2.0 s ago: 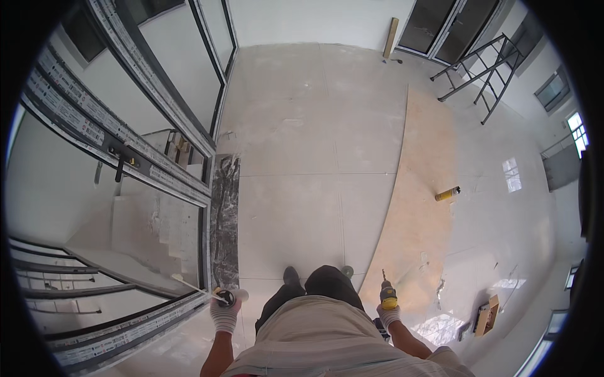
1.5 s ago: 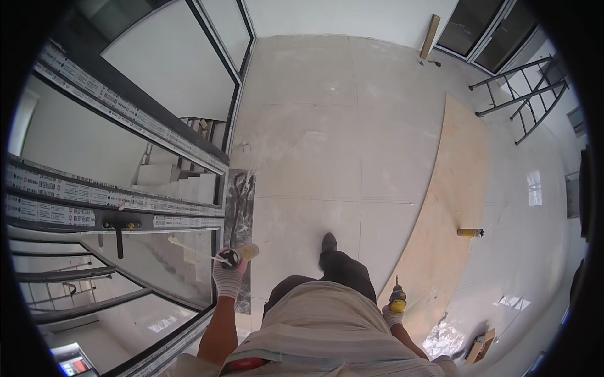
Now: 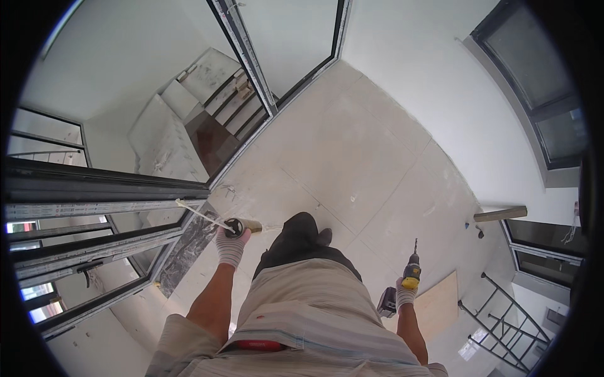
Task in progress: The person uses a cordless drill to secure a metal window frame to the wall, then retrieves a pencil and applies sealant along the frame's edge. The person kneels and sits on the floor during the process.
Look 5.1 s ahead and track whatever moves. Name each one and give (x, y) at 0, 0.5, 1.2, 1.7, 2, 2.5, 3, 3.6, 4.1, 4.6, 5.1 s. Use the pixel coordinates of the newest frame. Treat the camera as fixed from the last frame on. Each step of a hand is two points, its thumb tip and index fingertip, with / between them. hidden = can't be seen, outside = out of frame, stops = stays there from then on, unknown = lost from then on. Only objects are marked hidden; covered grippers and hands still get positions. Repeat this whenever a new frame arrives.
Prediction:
yellow and grey cordless drill: (412, 274) (430, 195) (424, 99) (380, 51) (346, 46) (320, 61) (316, 73) (308, 69) (308, 67) (306, 70) (304, 71)
yellow foam sealant can with straw nozzle: (243, 226) (278, 180) (302, 135) (310, 152) (295, 140) (295, 135) (302, 130) (303, 109) (296, 126) (294, 138) (295, 143)
left hand: (246, 230)/(235, 221) (286, 180)/(273, 174) (306, 134)/(292, 139) (312, 150)/(301, 160) (295, 140)/(286, 152) (291, 139)/(286, 146) (305, 135)/(292, 136) (308, 114)/(295, 113) (301, 133)/(287, 131) (300, 144)/(287, 146) (299, 152)/(286, 152)
right hand: (401, 278)/(407, 274) (422, 199)/(425, 195) (423, 106)/(423, 107) (381, 57)/(380, 55) (349, 51)/(348, 48) (325, 64)/(322, 61) (321, 75)/(318, 74) (315, 72)/(315, 71) stops

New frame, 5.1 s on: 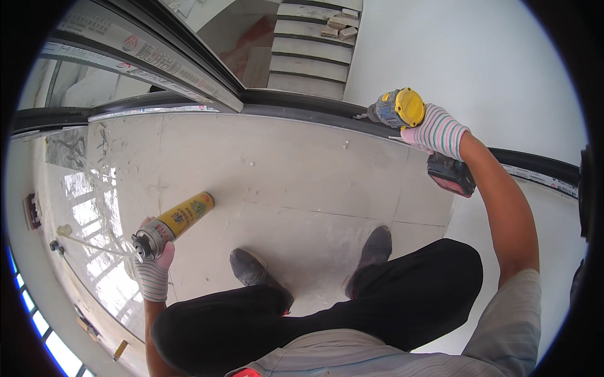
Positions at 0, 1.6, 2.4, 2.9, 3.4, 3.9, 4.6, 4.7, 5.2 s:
yellow and grey cordless drill: (399, 108) (422, 120) (458, 139) (456, 140) stops
left hand: (165, 248)/(148, 219) (249, 313)/(248, 305) (236, 271)/(232, 269) (237, 269)/(231, 267) (240, 268)/(234, 265) (251, 270)/(244, 269) stops
right hand: (406, 132)/(415, 135) (426, 146)/(432, 144) (453, 162)/(458, 166) (453, 163)/(457, 166) (454, 162)/(461, 166) (454, 166)/(458, 163) stops

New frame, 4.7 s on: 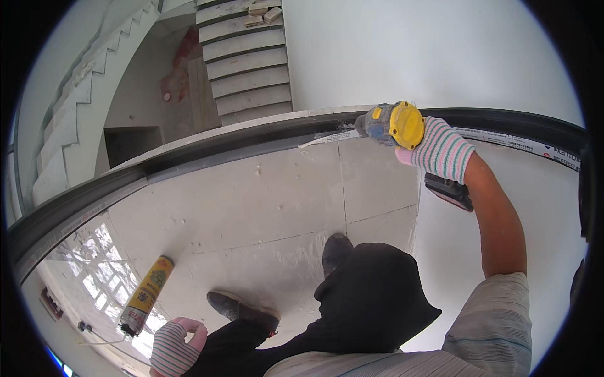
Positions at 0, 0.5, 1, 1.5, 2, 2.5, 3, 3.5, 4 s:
yellow and grey cordless drill: (394, 124) (392, 123) (389, 119) (384, 117) (389, 118) stops
left hand: (205, 332)/(202, 331) (203, 331)/(200, 330) (202, 328)/(199, 327) (201, 327)/(198, 323) (200, 324)/(196, 320) stops
right hand: (400, 152)/(407, 147) (395, 153)/(403, 145) (394, 151)/(402, 140) (396, 147)/(404, 135) (400, 148)/(407, 135) (400, 150)/(408, 135) (400, 146)/(405, 131) (398, 142)/(404, 126) (398, 144)/(406, 131)

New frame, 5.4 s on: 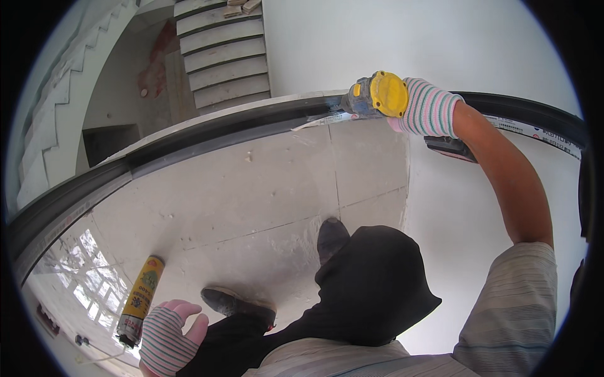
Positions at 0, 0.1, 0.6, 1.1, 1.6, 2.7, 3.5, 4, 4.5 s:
left hand: (204, 321)/(200, 314) (206, 319)/(199, 309) (193, 200)/(185, 172) (204, 146)/(191, 123) (206, 154)/(200, 141) stops

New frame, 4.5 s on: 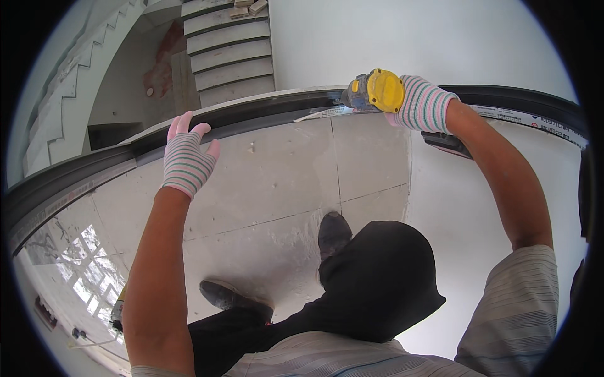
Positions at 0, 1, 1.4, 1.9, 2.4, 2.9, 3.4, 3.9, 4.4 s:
yellow and grey cordless drill: (377, 91) (379, 90) (379, 91) (378, 91) (375, 93) (376, 92) (377, 97) (393, 93) (374, 113)
left hand: (211, 144)/(205, 131) (213, 146)/(207, 131) (213, 146)/(206, 131) (212, 145)/(206, 131) (212, 145)/(206, 131) (213, 146)/(207, 130) (214, 147)/(206, 129) (216, 148)/(208, 130) (218, 147)/(207, 118)
right hand: (390, 120)/(397, 105) (386, 115)/(391, 104) (387, 117)/(391, 107) (387, 117)/(391, 106) (387, 120)/(393, 106) (387, 120)/(393, 106) (382, 123)/(389, 112) (394, 119)/(404, 118) (370, 147)/(367, 119)

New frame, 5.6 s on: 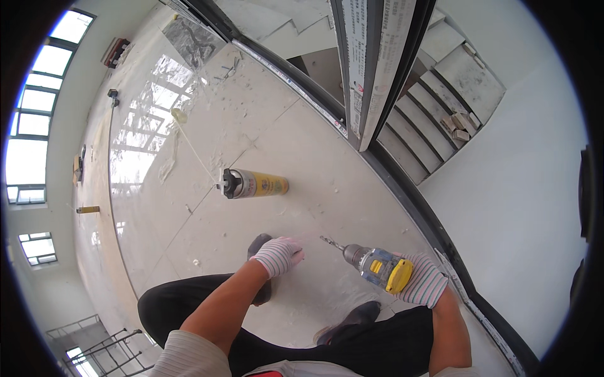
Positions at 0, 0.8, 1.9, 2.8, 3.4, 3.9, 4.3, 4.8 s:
yellow and grey cordless drill: (385, 270) (348, 249) (331, 250) (312, 253) (317, 255) (324, 259) stops
left hand: (301, 256)/(296, 255) (272, 272)/(259, 272) (281, 268)/(281, 258) (290, 261)/(303, 243) (307, 267)/(320, 243) (309, 269)/(318, 245) stops
right hand: (385, 275)/(379, 263) (352, 254)/(346, 248) (346, 267)/(346, 249) (332, 268)/(328, 249) (337, 265)/(332, 248) (401, 237)/(402, 238) (461, 261)/(463, 269) (448, 257)/(451, 270)

